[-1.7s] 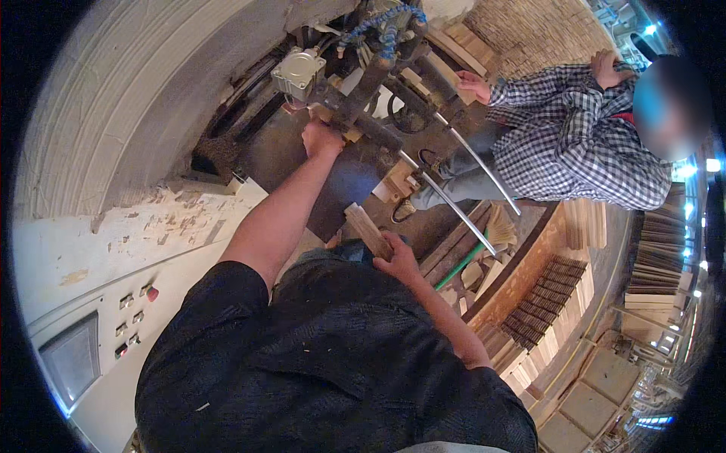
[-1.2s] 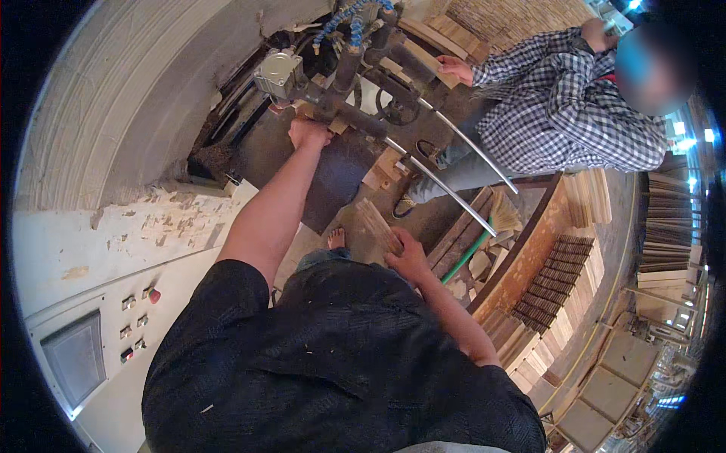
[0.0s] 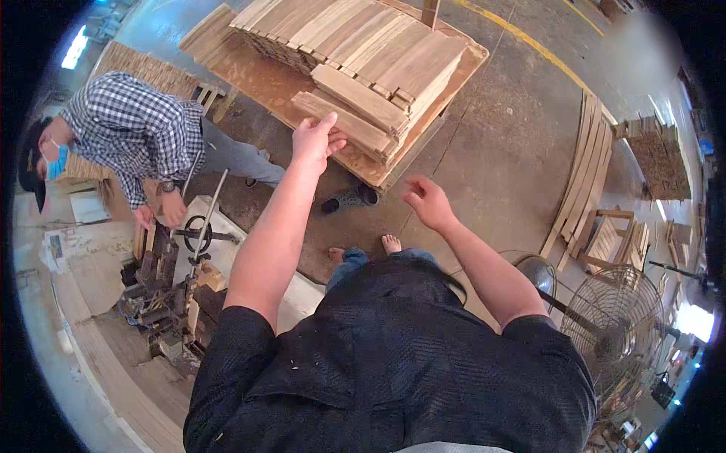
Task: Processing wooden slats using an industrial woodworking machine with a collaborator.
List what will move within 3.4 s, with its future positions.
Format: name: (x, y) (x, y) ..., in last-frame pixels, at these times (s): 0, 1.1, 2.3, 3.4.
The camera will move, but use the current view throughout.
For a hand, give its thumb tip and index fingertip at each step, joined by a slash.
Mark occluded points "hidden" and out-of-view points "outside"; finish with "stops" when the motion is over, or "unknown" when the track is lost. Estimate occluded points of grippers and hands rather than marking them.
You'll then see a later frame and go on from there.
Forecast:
wooden slat: (344, 122) (394, 91) hidden hidden
left hand: (332, 116)/(330, 122) (278, 301)/(273, 299) (256, 281)/(249, 279) outside
right hand: (404, 197)/(409, 183) (425, 210)/(427, 197) (238, 198)/(239, 182) outside/(182, 452)

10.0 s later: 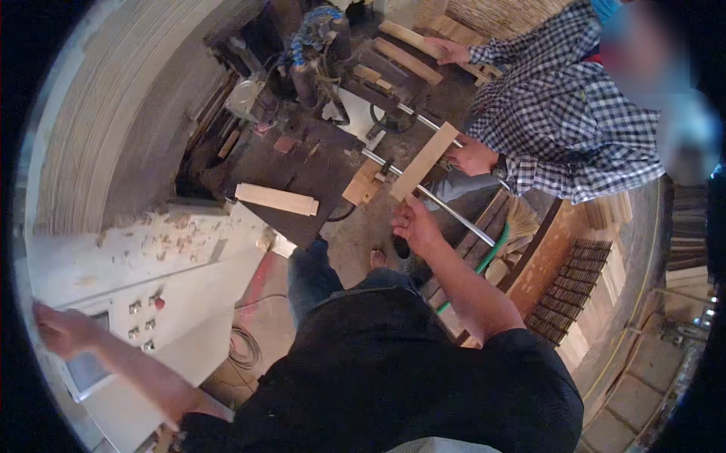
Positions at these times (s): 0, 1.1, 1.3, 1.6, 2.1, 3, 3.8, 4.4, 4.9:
wooden slat: (277, 199) (299, 213) (339, 224) (429, 207) (425, 226) (434, 231) (464, 283) (515, 348) (526, 373)
wooden slat: (424, 162) (273, 139) (298, 142) (310, 135) (290, 185) (298, 198) (308, 182) (284, 167) (295, 167)
left hand: (56, 310)/(55, 300) (290, 150)/(282, 142) (308, 146)/(297, 132) (321, 142)/(303, 140) (307, 177)/(306, 185) (323, 195)/(306, 194) (320, 188)/(297, 184) (301, 176)/(286, 175) (314, 178)/(296, 178)
right hand: (405, 197)/(398, 201) (331, 231)/(330, 205) (381, 244)/(379, 220) (449, 243)/(455, 222) (450, 249)/(458, 234) (453, 251)/(462, 240) (436, 305)/(447, 301) (492, 359)/(494, 356) (503, 387)/(503, 388)

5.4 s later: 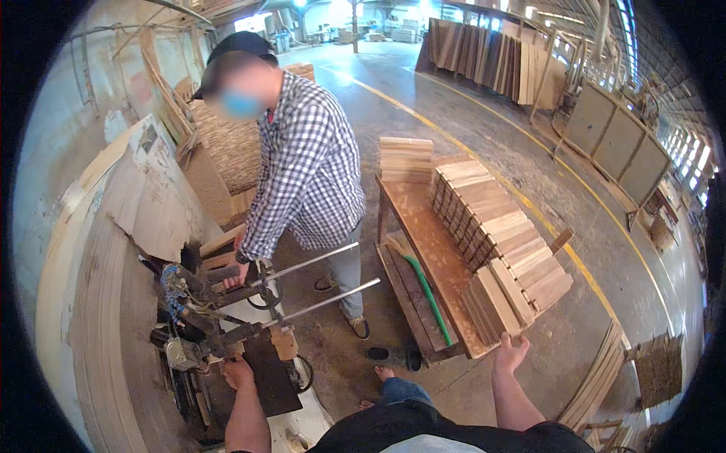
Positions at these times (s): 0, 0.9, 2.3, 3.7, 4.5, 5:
left hand: (235, 351)/(230, 361) (244, 356)/(237, 357) (256, 354)/(247, 345) (252, 356)/(240, 348) stops
right hand: (506, 334)/(519, 336) (357, 294)/(357, 286) (355, 301)/(365, 293) (351, 302)/(358, 296) stops

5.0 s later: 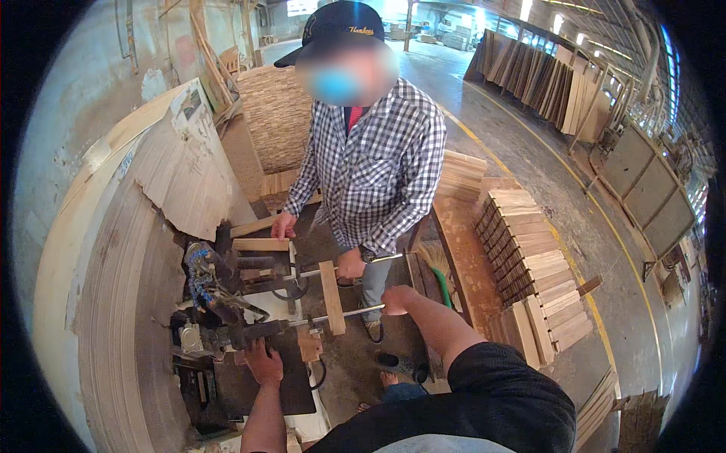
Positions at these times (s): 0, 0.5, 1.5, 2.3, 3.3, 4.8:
wooden slat: hidden hidden hidden (287, 397) (288, 389) (510, 330)
wooden slat: (332, 298) (332, 298) (332, 298) (332, 298) (235, 393) (248, 347)
left hand: (271, 351)/(259, 339) (271, 351)/(260, 339) (272, 353)/(262, 341) (312, 385)/(305, 373) (256, 387)/(252, 383) (353, 358)/(348, 350)
right hand: (384, 311)/(390, 306) (383, 312)/(389, 306) (385, 311)/(389, 305) (378, 323)/(378, 323) (306, 393)/(292, 378) (517, 359)/(529, 346)

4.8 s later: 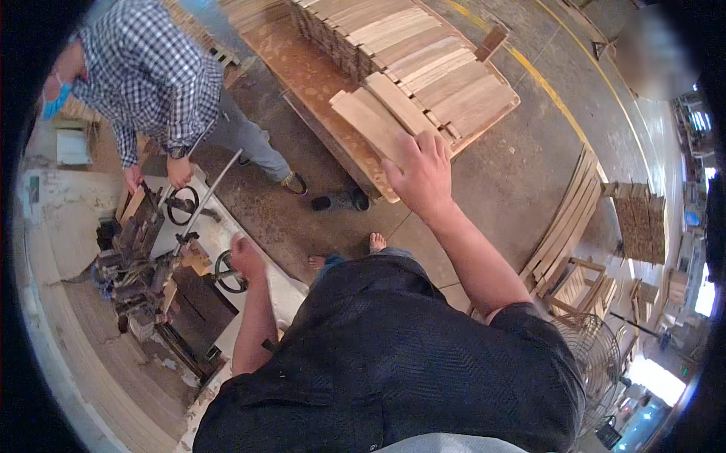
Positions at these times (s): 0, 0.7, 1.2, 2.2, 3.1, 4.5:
wooden slat: (375, 128) (384, 136) (375, 136) (379, 139) (412, 123) hidden
left hand: (242, 239)/(236, 234) (397, 144)/(369, 125) (353, 99)/(346, 98) (360, 86)/(352, 100) (299, 297)/(286, 292) (247, 280)/(233, 271)
right hand: (388, 167)/(398, 144) (407, 207)/(409, 200) (419, 174)/(413, 191) (413, 196)/(411, 196) (389, 248)/(388, 234) (211, 202)/(216, 206)

